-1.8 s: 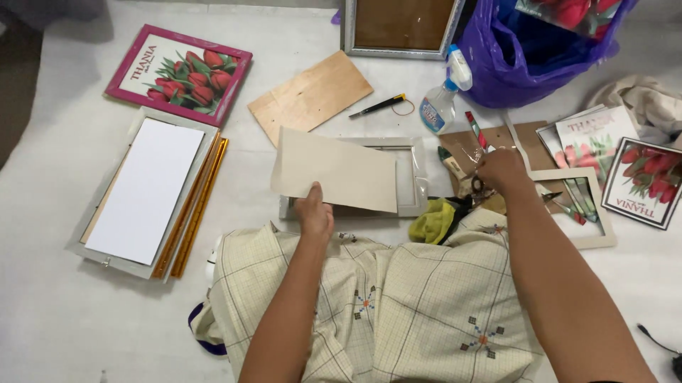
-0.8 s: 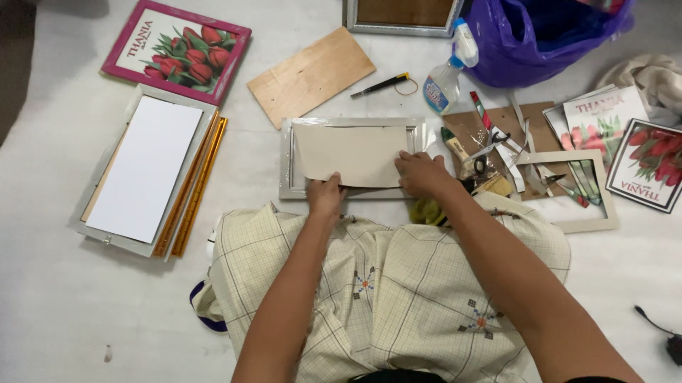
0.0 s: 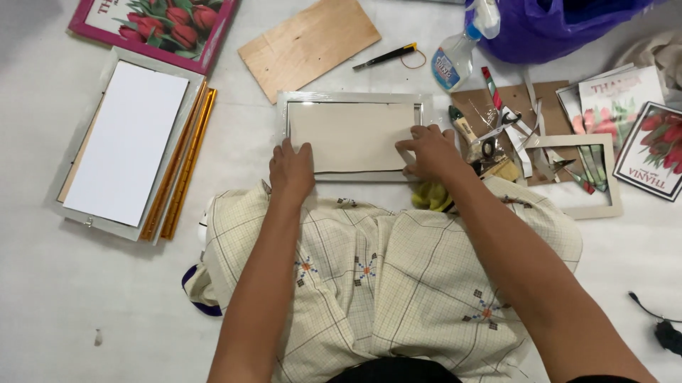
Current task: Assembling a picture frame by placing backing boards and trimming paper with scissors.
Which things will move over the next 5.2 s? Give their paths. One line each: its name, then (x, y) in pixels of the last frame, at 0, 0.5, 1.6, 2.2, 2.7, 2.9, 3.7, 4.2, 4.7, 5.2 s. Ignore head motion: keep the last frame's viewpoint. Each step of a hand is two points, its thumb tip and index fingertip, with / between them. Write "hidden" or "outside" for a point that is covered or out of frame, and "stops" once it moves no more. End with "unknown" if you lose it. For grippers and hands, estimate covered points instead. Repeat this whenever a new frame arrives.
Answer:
left hand: (307, 172)/(305, 152) (314, 159)/(304, 140) (316, 158)/(309, 119) (330, 154)/(337, 126) (357, 169)/(348, 126) (356, 169)/(344, 123) (311, 145)/(283, 105) (357, 167)/(350, 121) (341, 155)/(333, 117) (306, 150)/(292, 152)
right hand: (406, 173)/(400, 150) (394, 168)/(398, 138) (389, 167)/(398, 122) stops

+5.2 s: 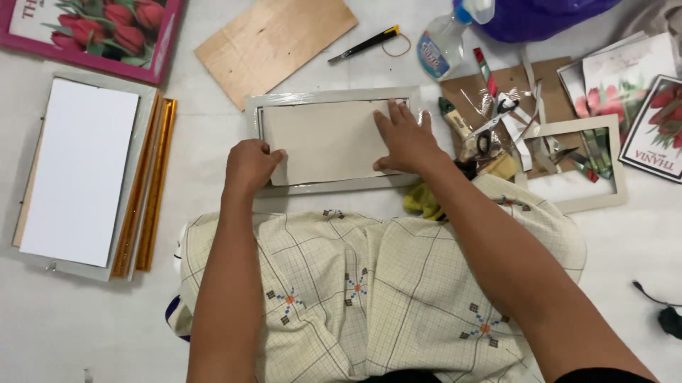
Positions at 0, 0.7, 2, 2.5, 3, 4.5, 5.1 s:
beige paper sheet: (335, 141) (302, 96) (289, 114) (286, 69) outside (270, 70) (262, 58)
black-handled scissors: (490, 127) (506, 109) (610, 96) (472, 147) (385, 103) (323, 125) (321, 126)
left hand: (283, 154)/(268, 157) (295, 145)/(286, 137) (320, 166)/(324, 164) (324, 158)/(318, 148) (322, 103)/(312, 93) (302, 104)/(304, 109) (298, 107)/(299, 108)
right hand: (377, 168)/(378, 114) (479, 115)/(505, 110) (609, 109)/(627, 71) (464, 170)/(461, 129) (387, 123)/(379, 101) (321, 135)/(325, 139) (318, 142)/(320, 138)

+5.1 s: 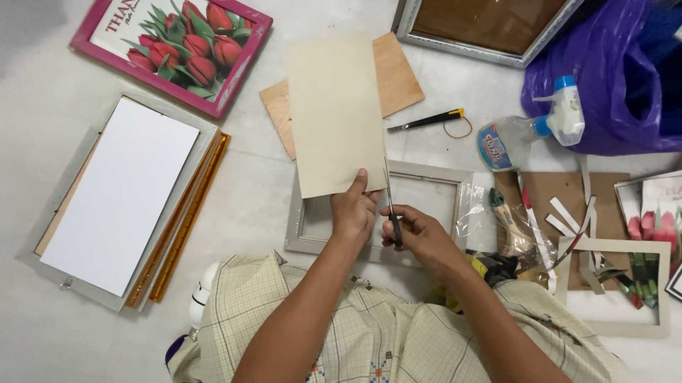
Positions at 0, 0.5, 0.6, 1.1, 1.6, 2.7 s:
beige paper sheet: (336, 115) (330, 92) stops
left hand: (362, 172)/(359, 170) (365, 164)/(359, 157) stops

